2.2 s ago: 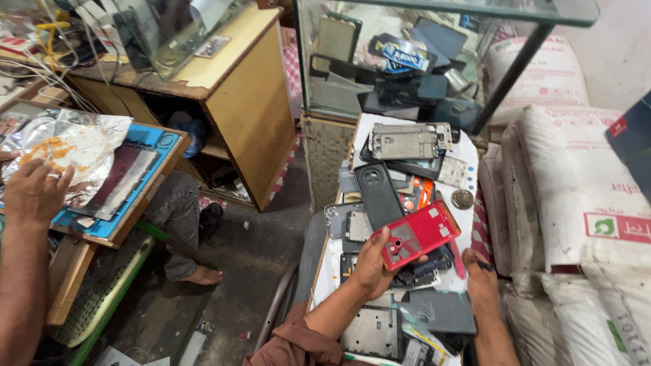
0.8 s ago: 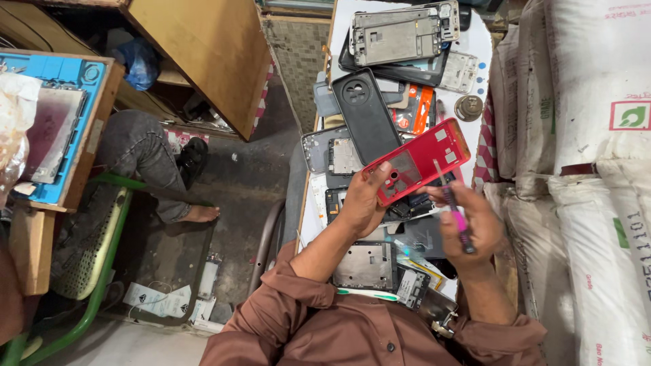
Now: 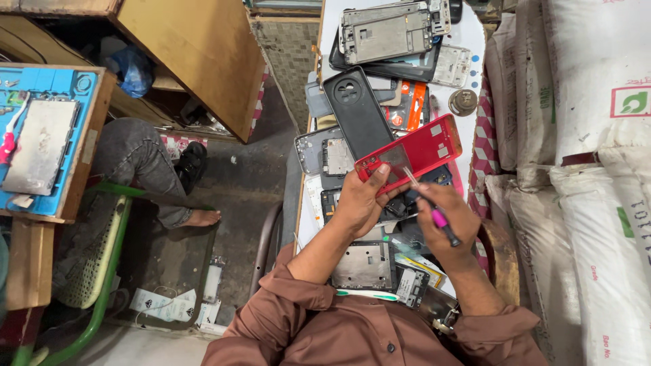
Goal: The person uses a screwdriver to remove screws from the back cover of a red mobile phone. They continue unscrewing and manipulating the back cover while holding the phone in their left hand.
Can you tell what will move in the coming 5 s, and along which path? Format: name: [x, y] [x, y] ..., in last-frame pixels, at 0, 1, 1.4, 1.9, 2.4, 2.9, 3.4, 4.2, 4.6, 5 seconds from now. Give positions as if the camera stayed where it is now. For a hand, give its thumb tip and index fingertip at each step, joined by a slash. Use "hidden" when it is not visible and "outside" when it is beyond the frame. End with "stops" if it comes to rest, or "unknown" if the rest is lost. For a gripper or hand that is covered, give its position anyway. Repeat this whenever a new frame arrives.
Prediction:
pink and black screwdriver: [433, 209] [442, 205] [442, 204] [438, 205] [433, 208] [433, 209] [431, 203] [441, 206] [425, 217] [423, 218]

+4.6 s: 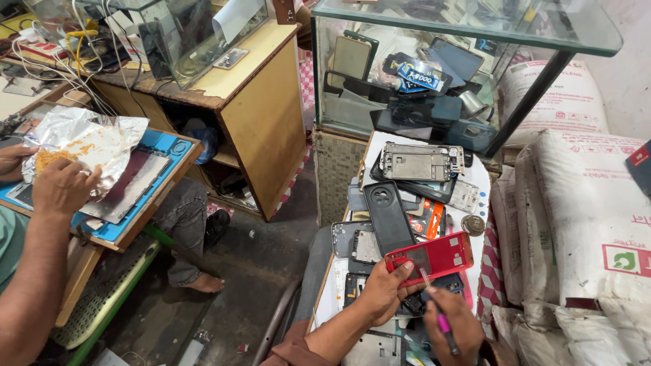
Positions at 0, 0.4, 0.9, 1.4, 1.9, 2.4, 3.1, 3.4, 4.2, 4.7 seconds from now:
pink and black screwdriver: [440, 315] [439, 316] [435, 320] [448, 317] [454, 317] [448, 313] [451, 316] [448, 313] stops
right hand: [428, 301]/[433, 290] [430, 302]/[435, 290] [425, 308]/[428, 296] [440, 302]/[441, 292] [444, 298]/[447, 289] [438, 297]/[440, 289] [440, 301]/[442, 292] [438, 301]/[441, 290] [432, 303]/[436, 294] [433, 296]/[436, 288]

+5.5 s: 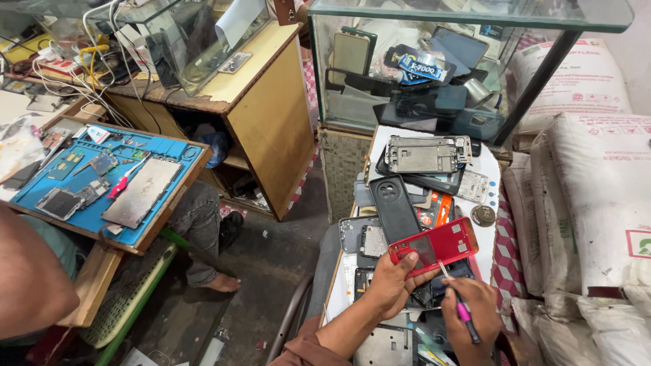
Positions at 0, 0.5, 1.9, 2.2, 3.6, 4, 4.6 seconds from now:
pink and black screwdriver: [460, 304] [448, 308] [448, 312] [451, 311] hidden [451, 293] [454, 310]
left hand: [413, 251]/[424, 244] [416, 255]/[420, 245] [417, 255]/[419, 246] [417, 259]/[420, 246] [426, 262]/[425, 257] [423, 263]/[420, 249] [417, 260]/[420, 249]
right hand: [447, 291]/[449, 281] [439, 296]/[441, 282] [441, 293]/[443, 282] [440, 295]/[443, 284] [416, 264]/[413, 252] [434, 268]/[432, 255] [442, 295]/[443, 283]

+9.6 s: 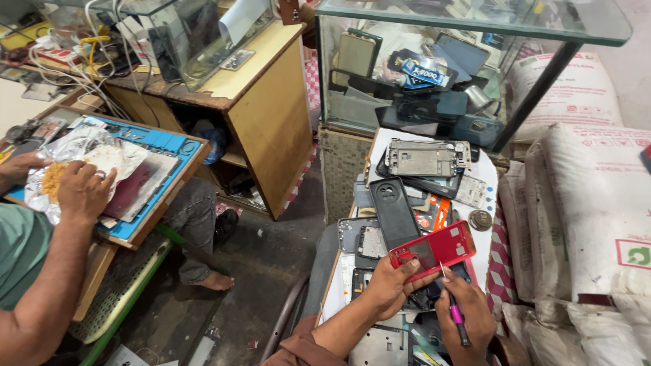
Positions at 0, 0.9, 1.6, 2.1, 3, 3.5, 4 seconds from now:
red phone back cover: [432, 251] [434, 254] [438, 257] [437, 257] [439, 262] stops
left hand: [416, 259]/[424, 249] [417, 262]/[424, 253] [418, 265]/[425, 259] [417, 265]/[424, 258] [420, 269]/[428, 265] [421, 262]/[429, 263] [421, 261]/[431, 255]

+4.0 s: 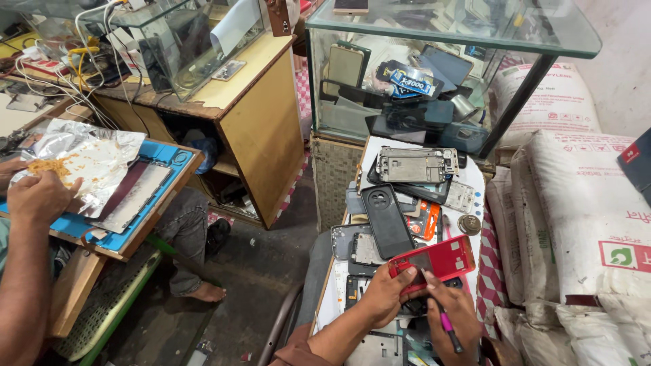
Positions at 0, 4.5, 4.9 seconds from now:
left hand: [412, 267]/[421, 260] [414, 266]/[418, 274] [410, 264]/[416, 265]

